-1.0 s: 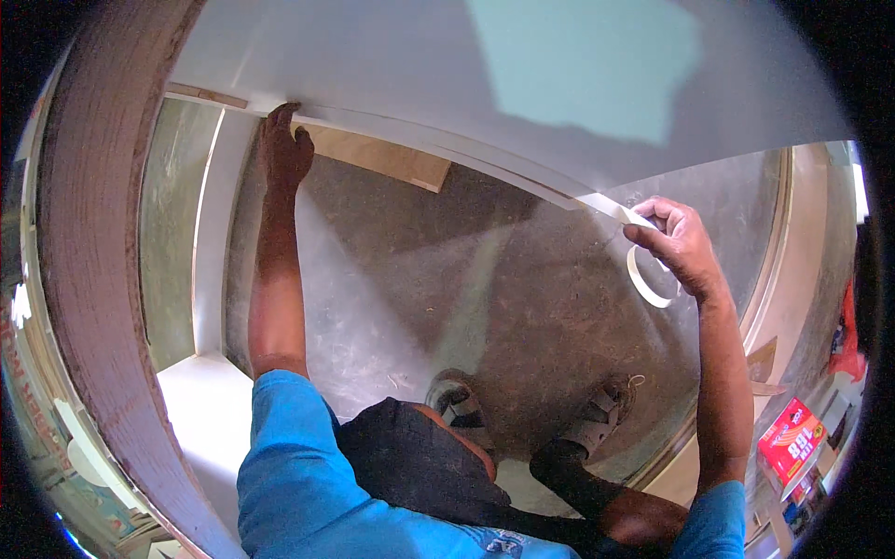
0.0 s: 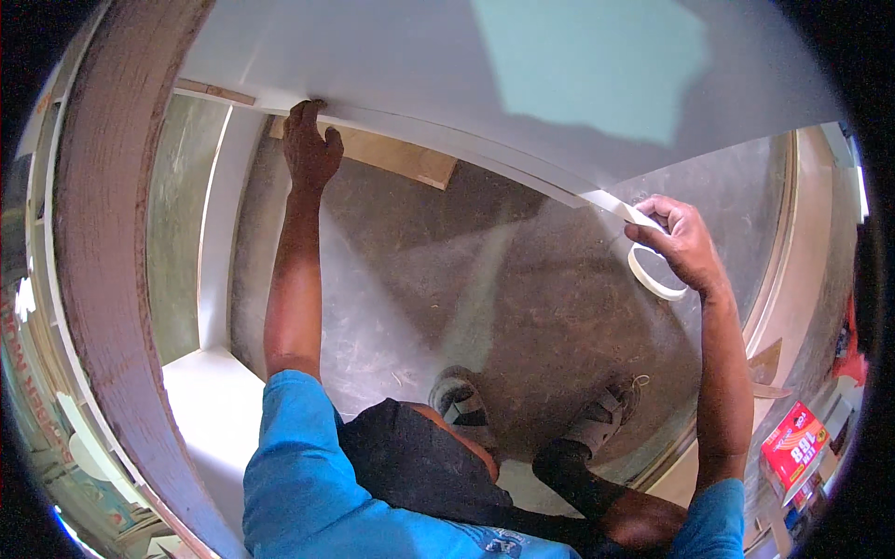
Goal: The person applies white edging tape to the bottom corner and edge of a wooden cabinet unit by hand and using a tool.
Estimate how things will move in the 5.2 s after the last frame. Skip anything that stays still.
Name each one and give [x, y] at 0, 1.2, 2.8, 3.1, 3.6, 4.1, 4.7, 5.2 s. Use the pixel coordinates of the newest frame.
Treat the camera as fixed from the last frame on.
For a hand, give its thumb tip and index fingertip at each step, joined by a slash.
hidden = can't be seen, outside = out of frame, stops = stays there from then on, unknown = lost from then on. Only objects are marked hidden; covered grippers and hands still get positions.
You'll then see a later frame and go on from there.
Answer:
left hand: [328, 128]/[321, 101] [440, 146]/[434, 128] [482, 166]/[478, 147] [407, 129]/[418, 139] [413, 122]/[419, 140] [394, 129]/[363, 109] [287, 106]/[272, 95] [267, 103]/[257, 91]
right hand: [632, 231]/[635, 225] [626, 231]/[628, 226] [656, 248]/[662, 219] [696, 234]/[697, 218] [695, 234]/[695, 219] [705, 230]/[705, 217] [696, 242]/[695, 231] [689, 244]/[687, 235]

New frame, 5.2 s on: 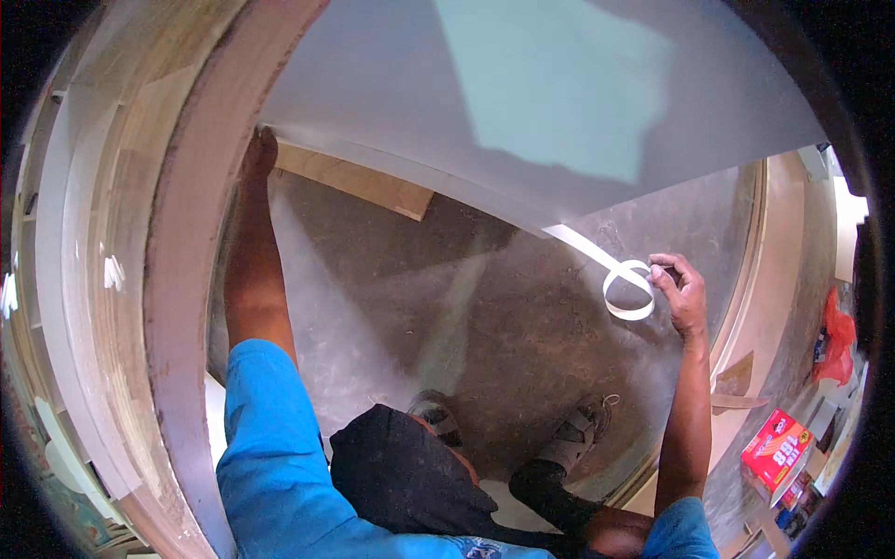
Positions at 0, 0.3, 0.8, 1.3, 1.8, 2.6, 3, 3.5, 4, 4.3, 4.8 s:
white edging tape strip: [622, 274] [622, 274] [622, 274] [622, 274] [622, 274] [622, 274] [622, 274] [649, 289] [647, 285] [649, 285] [632, 296]
left hand: [295, 134]/[287, 121] [345, 145]/[329, 135] [442, 187]/[412, 161] [493, 218]/[483, 180] [486, 221]/[479, 183] [471, 208]/[480, 180] [469, 214]/[482, 178] [495, 240]/[501, 193] [495, 243]/[509, 192] [494, 243]/[509, 193] [524, 260]/[535, 211]
right hand: [664, 271]/[663, 264] [684, 238]/[680, 230] [633, 223]/[637, 223] [512, 241]/[500, 207] [549, 257]/[542, 215] [490, 226]/[494, 195] [562, 262]/[563, 220] [581, 242]/[603, 231] [570, 231]/[584, 219] [565, 232]/[574, 221] [596, 228]/[613, 215]

